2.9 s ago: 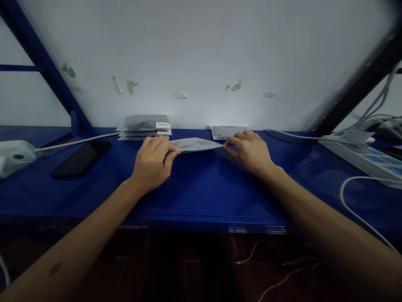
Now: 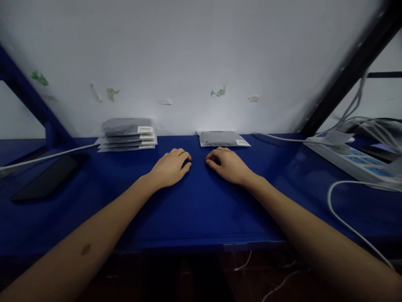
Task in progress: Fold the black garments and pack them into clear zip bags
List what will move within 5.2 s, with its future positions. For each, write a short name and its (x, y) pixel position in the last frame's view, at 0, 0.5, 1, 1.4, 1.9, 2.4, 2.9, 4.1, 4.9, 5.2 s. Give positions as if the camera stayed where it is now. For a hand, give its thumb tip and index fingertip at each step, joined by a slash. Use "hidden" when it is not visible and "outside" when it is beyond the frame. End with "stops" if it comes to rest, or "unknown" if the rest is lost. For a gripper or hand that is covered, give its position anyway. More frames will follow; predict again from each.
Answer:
clear zip bag with white label: (222, 138) (222, 138) (210, 141) (194, 153) (199, 170) (206, 183) (207, 186) (191, 174) (192, 182) (193, 181)
black garment: hidden hidden hidden hidden (202, 170) (209, 180) (213, 183) (197, 173) (199, 180) (201, 179)
left hand: (190, 164)/(191, 163) (190, 164)/(191, 164) (188, 162)/(190, 164) (187, 150)/(187, 140) (198, 163)/(193, 164) (215, 185)/(215, 164) (218, 188)/(220, 167) (204, 168)/(201, 159) (205, 169)/(204, 155) (207, 171)/(204, 152)
right hand: (208, 161)/(207, 163) (229, 148)/(245, 138) (232, 147)/(229, 141) (203, 165)/(200, 162) (214, 147)/(214, 152) (215, 151)/(217, 156) (215, 150)/(218, 158) (209, 163)/(214, 169) (210, 161)/(208, 163) (206, 158)/(210, 165)

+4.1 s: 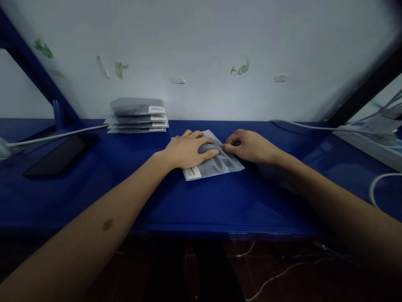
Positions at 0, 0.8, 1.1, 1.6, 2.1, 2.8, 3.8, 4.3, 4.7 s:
clear zip bag with white label: (207, 156) (210, 164) (212, 163) (215, 158) (199, 159) (176, 159) (122, 162) stops
black garment: (210, 157) (212, 164) (215, 163) (220, 159) (249, 144) (232, 143) (231, 138) (222, 138) (220, 143)
left hand: (219, 151)/(214, 143) (222, 152)/(220, 138) (225, 153)/(220, 134) (225, 154)/(218, 133) (207, 154)/(210, 138) (201, 142)/(196, 147) (193, 136)/(188, 146) (183, 139)/(184, 131) (180, 134)/(182, 134)
right hand: (224, 146)/(228, 154) (225, 145)/(223, 148) (222, 140)/(225, 149) (225, 144)/(235, 151) (253, 127)/(260, 129) (222, 144)/(231, 144) (272, 121)/(285, 109) (260, 136)/(259, 137) (260, 132)/(261, 122)

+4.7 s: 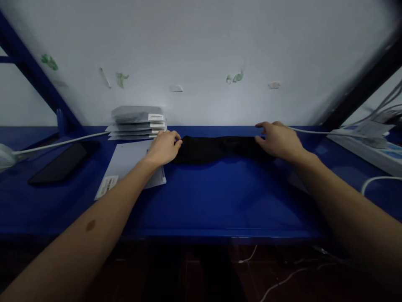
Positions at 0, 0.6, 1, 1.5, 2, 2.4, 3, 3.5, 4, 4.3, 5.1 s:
black garment: (218, 148) (223, 141) (227, 167) (231, 171) (234, 177) (240, 180) (230, 173) stops
left hand: (179, 141)/(181, 140) (172, 129)/(174, 128) (166, 180)/(172, 178) (172, 189)/(174, 188) (174, 192)/(174, 192) (201, 158)/(202, 154) (192, 135)/(194, 136) (202, 148)/(200, 146) (202, 149)/(200, 142) (202, 147)/(201, 141) (201, 149)/(199, 147)
right hand: (257, 137)/(258, 128) (270, 123)/(267, 122) (292, 182)/(285, 177) (291, 184)/(290, 192) (295, 181)/(298, 194) (270, 159)/(264, 156) (254, 145)/(253, 145) (240, 144)/(237, 143) (247, 144)/(244, 144) stops

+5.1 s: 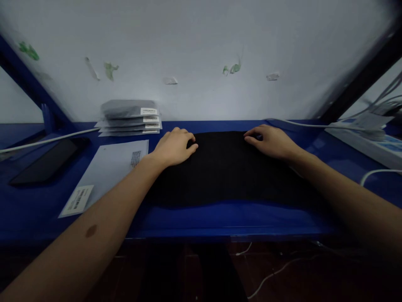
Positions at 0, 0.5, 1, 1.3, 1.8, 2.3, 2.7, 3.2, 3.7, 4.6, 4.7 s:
black garment: (224, 168) (224, 168) (224, 168) (224, 168) (228, 170) (227, 172) (226, 171) (226, 166) (228, 173) stops
left hand: (197, 146)/(195, 144) (199, 148)/(196, 142) (201, 151)/(198, 144) (200, 150)/(196, 145) (200, 151)/(197, 139) (200, 151)/(196, 139) (193, 136)/(192, 133) (187, 133)/(186, 132) (197, 134)/(198, 134) (196, 147)/(194, 147) (196, 146)/(194, 147)
right hand: (246, 139)/(243, 140) (249, 138)/(246, 140) (251, 137)/(249, 139) (251, 137)/(249, 138) (257, 132)/(250, 131) (252, 136)/(247, 138) (254, 132)/(249, 131) (257, 128)/(254, 125) (258, 126)/(259, 139) (256, 143)/(250, 143) (256, 142)/(250, 143)

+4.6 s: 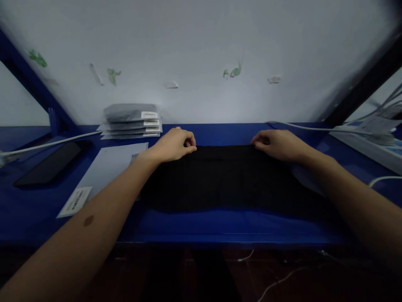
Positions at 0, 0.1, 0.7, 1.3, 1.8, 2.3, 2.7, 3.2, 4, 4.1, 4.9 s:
black garment: (226, 178) (226, 176) (223, 175) (221, 171) (206, 154) (210, 155) (212, 155) (213, 157) (215, 157) stops
left hand: (195, 148)/(193, 149) (196, 148)/(193, 148) (196, 145)/(194, 147) (153, 189)/(157, 187) (162, 143)/(162, 146) (163, 148)/(164, 147) (165, 148)/(165, 147) (166, 149)/(166, 146) (167, 151)/(167, 147) (167, 151)/(167, 147) (167, 147)/(168, 141)
right hand: (257, 144)/(252, 145) (257, 144)/(252, 145) (264, 139)/(258, 138) (306, 197)/(298, 194) (257, 142)/(254, 142) (259, 143)/(260, 143) (262, 143)/(263, 144) (262, 143)/(264, 146) (264, 142)/(266, 142) stops

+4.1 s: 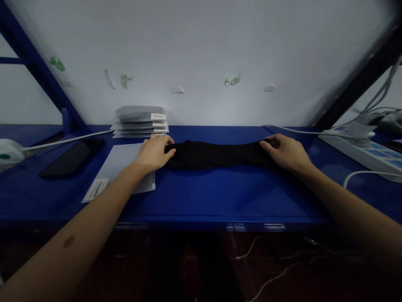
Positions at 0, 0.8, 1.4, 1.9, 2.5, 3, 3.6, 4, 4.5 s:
clear zip bag with white label: (123, 169) (123, 169) (123, 169) (123, 169) (123, 169) (123, 169) (124, 167) (187, 144) (189, 142)
black garment: (217, 155) (217, 155) (215, 155) (242, 159) (212, 163) (233, 159) (244, 162) (242, 165) (243, 169)
left hand: (173, 151)/(173, 147) (175, 147)/(175, 142) (242, 181)/(230, 174) (252, 190)/(238, 183) (263, 203)/(246, 193) (256, 189)/(246, 184) (165, 164)/(151, 167) (194, 156)/(195, 157) (195, 150)/(197, 151)
right hand: (261, 144)/(263, 144) (260, 145)/(262, 144) (261, 143)/(262, 142) (283, 129)/(284, 135) (202, 151)/(196, 143) (224, 151)/(219, 142) (236, 145)/(241, 146) (233, 147)/(235, 148) (234, 151)/(229, 145)

